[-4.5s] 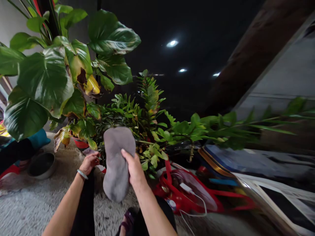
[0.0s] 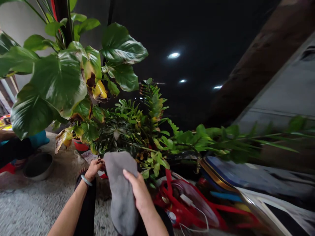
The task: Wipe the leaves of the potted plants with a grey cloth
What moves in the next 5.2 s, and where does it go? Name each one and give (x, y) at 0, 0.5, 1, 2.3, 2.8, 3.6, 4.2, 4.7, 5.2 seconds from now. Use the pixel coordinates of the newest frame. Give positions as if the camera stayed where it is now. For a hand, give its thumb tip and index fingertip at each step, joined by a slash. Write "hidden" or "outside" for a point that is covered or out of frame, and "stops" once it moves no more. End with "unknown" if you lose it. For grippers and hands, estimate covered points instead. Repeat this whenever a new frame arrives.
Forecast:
grey cloth: (122, 191) (125, 190) (120, 198) (105, 162) (109, 160) (121, 191) (116, 171) (107, 167) (123, 172)
right hand: (124, 168)/(123, 166) (130, 167)/(128, 165) (131, 170)/(128, 172) (107, 154)/(107, 153) (112, 155)/(111, 154) (130, 167)/(128, 167) (120, 157)/(119, 156) (109, 156)/(108, 152) (127, 158)/(126, 155)

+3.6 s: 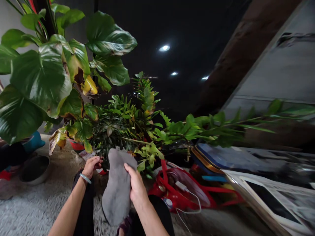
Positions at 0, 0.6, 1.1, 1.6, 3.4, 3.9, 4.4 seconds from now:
grey cloth: (118, 186) (111, 168) (102, 165) (118, 167) (144, 215) (140, 200) (145, 191)
right hand: (125, 162)/(124, 162) (114, 153)/(113, 152) (103, 153)/(102, 150) (121, 153)/(121, 151) (152, 189)/(148, 189) (149, 180)/(145, 180) (154, 175)/(153, 177)

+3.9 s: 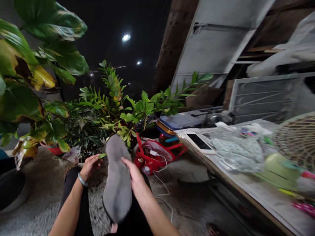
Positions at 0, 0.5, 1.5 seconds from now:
grey cloth: (118, 178) (122, 169) (104, 152)
right hand: (122, 158)/(120, 160) (126, 153)/(126, 155) (106, 147)/(106, 146)

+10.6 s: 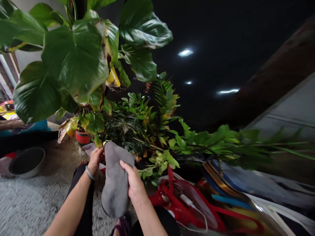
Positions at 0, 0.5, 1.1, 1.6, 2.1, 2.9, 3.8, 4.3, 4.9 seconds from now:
grey cloth: (117, 179) (113, 175) (131, 176) (133, 191) (129, 205) (134, 189) (129, 207) (136, 201) (120, 207)
right hand: (120, 162)/(118, 160) (116, 160)/(115, 158) (135, 163)/(133, 161) (136, 174)/(134, 173) (132, 181)/(129, 181) (136, 173)/(134, 172) (135, 181)/(132, 183) (144, 181)/(141, 183) (123, 181)/(120, 182)

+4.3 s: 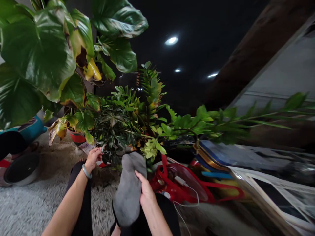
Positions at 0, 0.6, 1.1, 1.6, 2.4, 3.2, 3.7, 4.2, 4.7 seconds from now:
grey cloth: (129, 189) (114, 197) (112, 188) (113, 182) (120, 183) (118, 171) (126, 175) (126, 177) (122, 182)
right hand: (135, 169)/(133, 172) (114, 173)/(113, 174) (113, 171)/(113, 172) (114, 167)/(114, 166) (120, 168)/(120, 167) (119, 160)/(119, 158) (128, 162)/(128, 160) (129, 163)/(127, 162) (123, 167)/(123, 167)

